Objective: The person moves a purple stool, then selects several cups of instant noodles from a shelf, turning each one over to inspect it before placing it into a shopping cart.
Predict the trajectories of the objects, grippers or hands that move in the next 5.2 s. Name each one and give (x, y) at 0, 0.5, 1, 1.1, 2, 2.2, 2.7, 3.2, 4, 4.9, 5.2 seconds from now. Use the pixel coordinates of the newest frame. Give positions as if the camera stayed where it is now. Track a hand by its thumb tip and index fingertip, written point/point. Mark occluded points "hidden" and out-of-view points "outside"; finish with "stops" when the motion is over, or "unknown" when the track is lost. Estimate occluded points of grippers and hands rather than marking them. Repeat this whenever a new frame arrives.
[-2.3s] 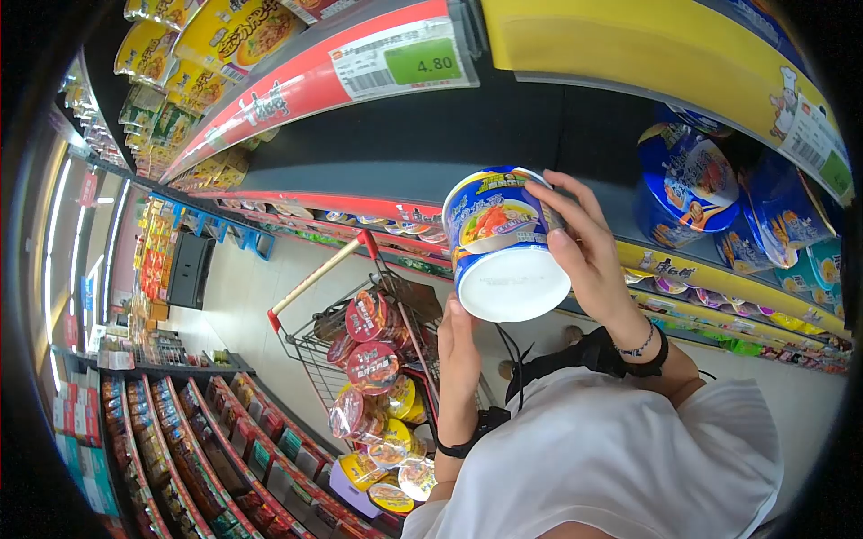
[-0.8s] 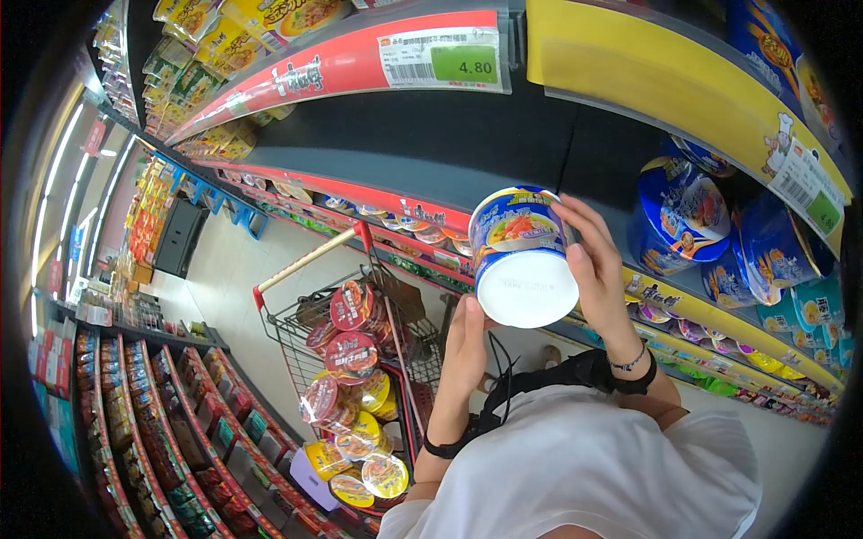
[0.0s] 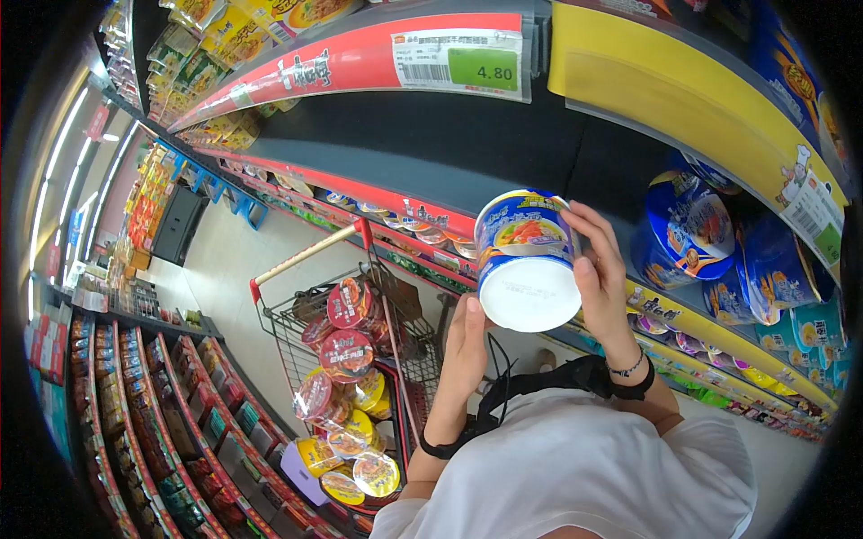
blue instant noodle cup: (527, 259) (528, 259) (486, 261) (441, 273) (343, 348) (341, 353) (349, 356) (354, 351) (324, 392) stops
red instant noodle cup: (318, 398) (318, 398) (318, 398) (318, 398) (317, 397) (290, 391) (260, 355) (308, 340) (298, 347) hidden hidden
left hand: (466, 298)/(496, 301) (467, 297)/(496, 304) (418, 330)/(446, 305) (382, 340)/(405, 314) (335, 406)/(300, 396) (295, 398)/(275, 397) (266, 354)/(250, 359) (311, 343)/(283, 343) (316, 389)/(293, 392) (615, 310)/(611, 229) (661, 294)/(629, 187)
right hand: (574, 260)/(569, 217) (573, 259)/(569, 216) (538, 297)/(513, 217) (471, 318)/(462, 229) (325, 361)/(332, 329) (321, 368)/(330, 327) (328, 374)/(339, 329) (332, 368)/(347, 325) (329, 384)/(331, 368) (681, 304)/(719, 297) (693, 302)/(733, 274)

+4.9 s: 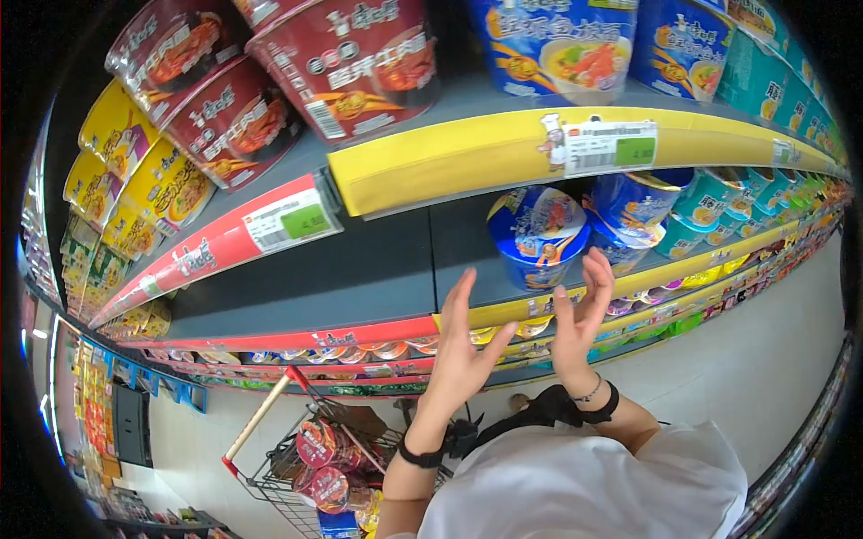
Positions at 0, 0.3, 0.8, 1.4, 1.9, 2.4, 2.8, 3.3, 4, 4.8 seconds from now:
blue instant noodle cup: (538, 236) (530, 236) (393, 313) (389, 335) (326, 434) (289, 502) (286, 470) stops
blue instant noodle cup: (634, 202) (634, 202) (634, 202) (634, 202) (634, 202) (634, 202) (634, 202) (634, 202) (621, 211) (490, 239)
left hand: (510, 329)/(470, 273) (542, 293)/(468, 233) (334, 355)/(383, 310) (334, 373)/(390, 329) (305, 468)/(313, 451) (302, 506)/(284, 525) (299, 480)/(273, 491) (354, 378)/(326, 364) (621, 254)/(570, 190) (511, 276)/(420, 234)
right hand: (559, 289)/(587, 260) (572, 279)/(594, 235) (484, 325)/(462, 268) (437, 376)/(423, 302) (348, 420)/(337, 407) (331, 496)/(308, 475) (347, 473)/(334, 456) (394, 372)/(386, 356) (664, 244)/(663, 217) (567, 253)/(551, 211)

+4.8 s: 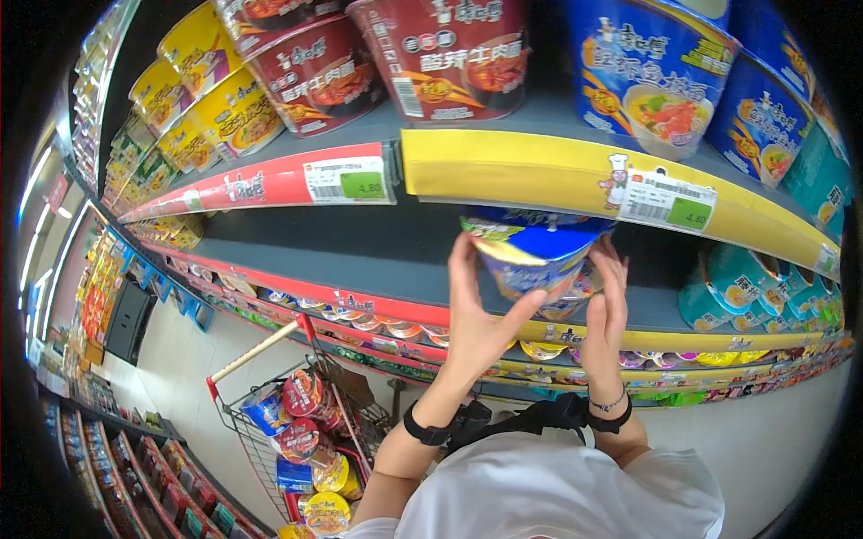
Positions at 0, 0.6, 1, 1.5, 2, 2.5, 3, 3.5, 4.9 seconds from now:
blue instant noodle cup: (531, 253) (362, 337) (306, 354) (288, 363) (271, 372) (286, 476) stops
blue instant noodle cup: (572, 292) (572, 292) (572, 292) (572, 292) (572, 292) (572, 292) (572, 292) (572, 292) (349, 351)
left hand: (540, 295)/(468, 228) (313, 352)/(372, 327) (281, 378)/(325, 342) (262, 396)/(314, 350) (250, 399)/(282, 364) (294, 481)/(266, 482) (299, 479)/(258, 489) (378, 364)/(342, 333) (303, 383)/(351, 343)
right hand: (599, 290)/(597, 245) (405, 369)/(387, 308) (322, 421)/(322, 315) (319, 412)/(279, 332) (299, 413)/(267, 339) (322, 483)/(304, 459) (325, 489)/(311, 471) (386, 366)/(384, 345) (371, 406)/(359, 314)

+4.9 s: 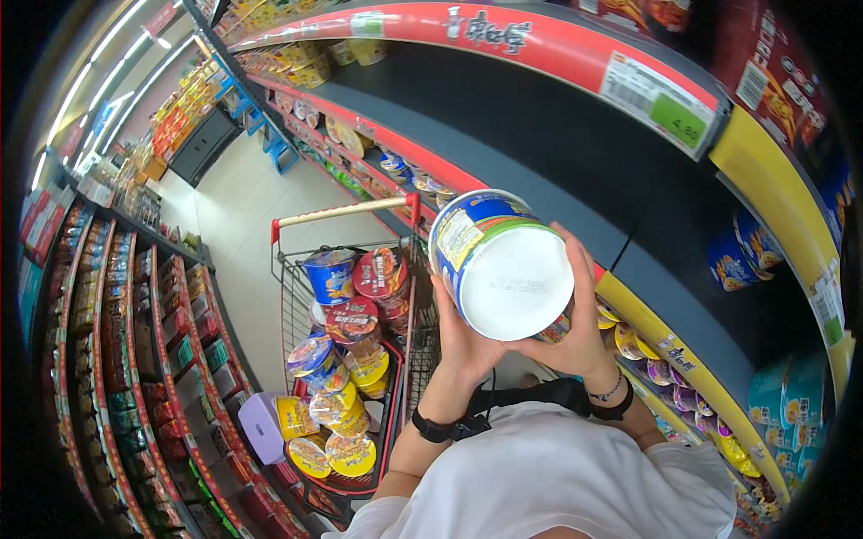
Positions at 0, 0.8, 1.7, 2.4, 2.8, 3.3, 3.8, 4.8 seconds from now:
blue instant noodle cup: (502, 264) (450, 250) (393, 311) (270, 305) (292, 303) (306, 299) stops
blue instant noodle cup: (759, 240) (759, 240) (759, 240) (759, 240) (759, 240) (759, 240) (759, 240) (728, 266)
blue instant noodle cup: (732, 261) (732, 261) (732, 261) (732, 261) (732, 261) (732, 261) (732, 261) (703, 307)
left hand: (428, 277)/(498, 254) (393, 280)/(419, 245) (324, 273)/(355, 256) (261, 308)/(244, 307) (290, 297)/(278, 294) (336, 259)/(328, 244) (659, 289)/(660, 251) (735, 303)/(713, 202)
right hand: (509, 339)/(565, 238) (463, 334)/(520, 218) (432, 369)/(444, 347) (331, 339)/(328, 315) (334, 348)/(329, 331) (390, 299)/(385, 286) (724, 283)/(758, 287) (711, 321)/(737, 294)

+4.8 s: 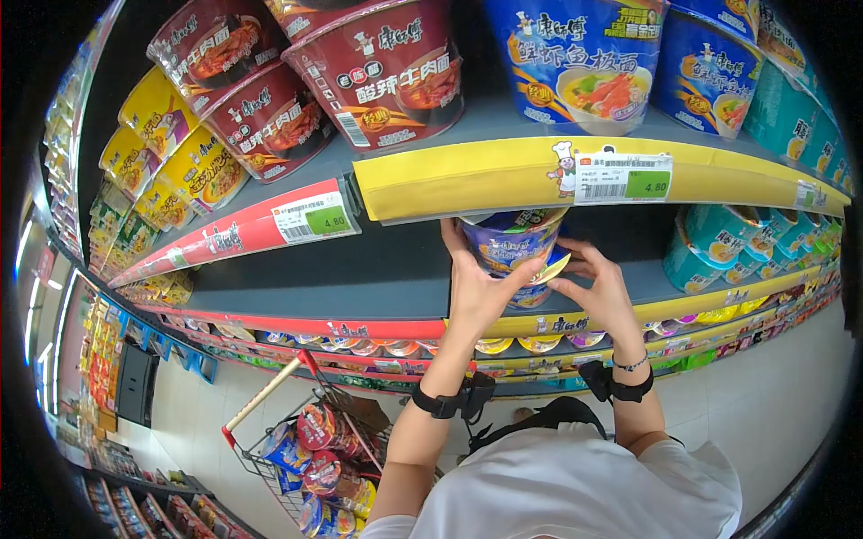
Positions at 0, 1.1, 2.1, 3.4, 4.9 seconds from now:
blue instant noodle cup: (511, 241) (311, 404) (290, 451) (304, 434) (279, 507)
blue instant noodle cup: (535, 280) (504, 274) stops
left hand: (540, 261)/(463, 206) (284, 426)/(331, 388) (234, 456)/(253, 422) (300, 468)/(276, 447) (284, 504)/(273, 508)
right hand: (552, 284)/(560, 241) (338, 380)/(318, 356) (349, 469)/(336, 440) (342, 398)/(337, 395) (332, 507)/(324, 496)

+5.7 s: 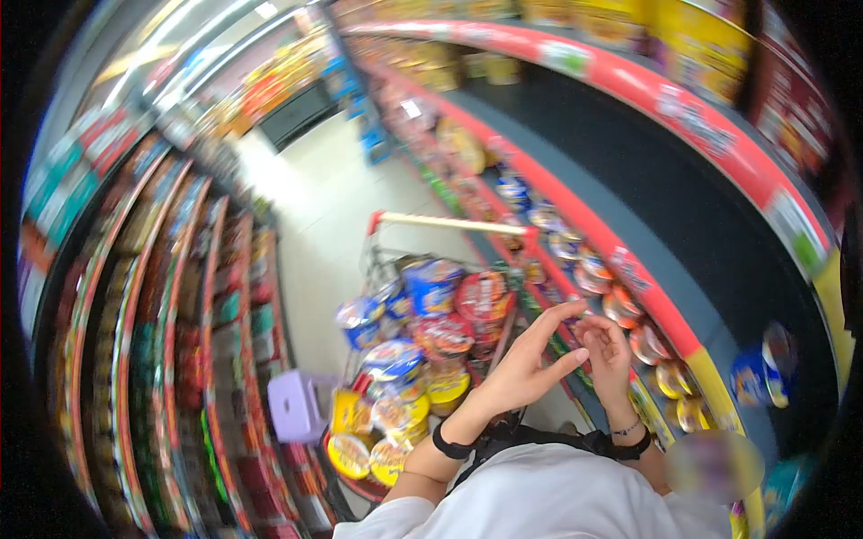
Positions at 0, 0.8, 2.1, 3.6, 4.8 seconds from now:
blue instant noodle cup: (763, 369) (777, 365) (727, 344) (722, 348) (626, 331)
left hand: (582, 357)/(583, 304) (754, 394)/(769, 323) (686, 320)/(709, 330) (689, 339)/(695, 326) (582, 337)/(589, 314)
right hand: (586, 336)/(585, 319) (763, 400)/(795, 383) (721, 414)/(774, 356) (701, 410)/(784, 367) (665, 393)/(692, 310)

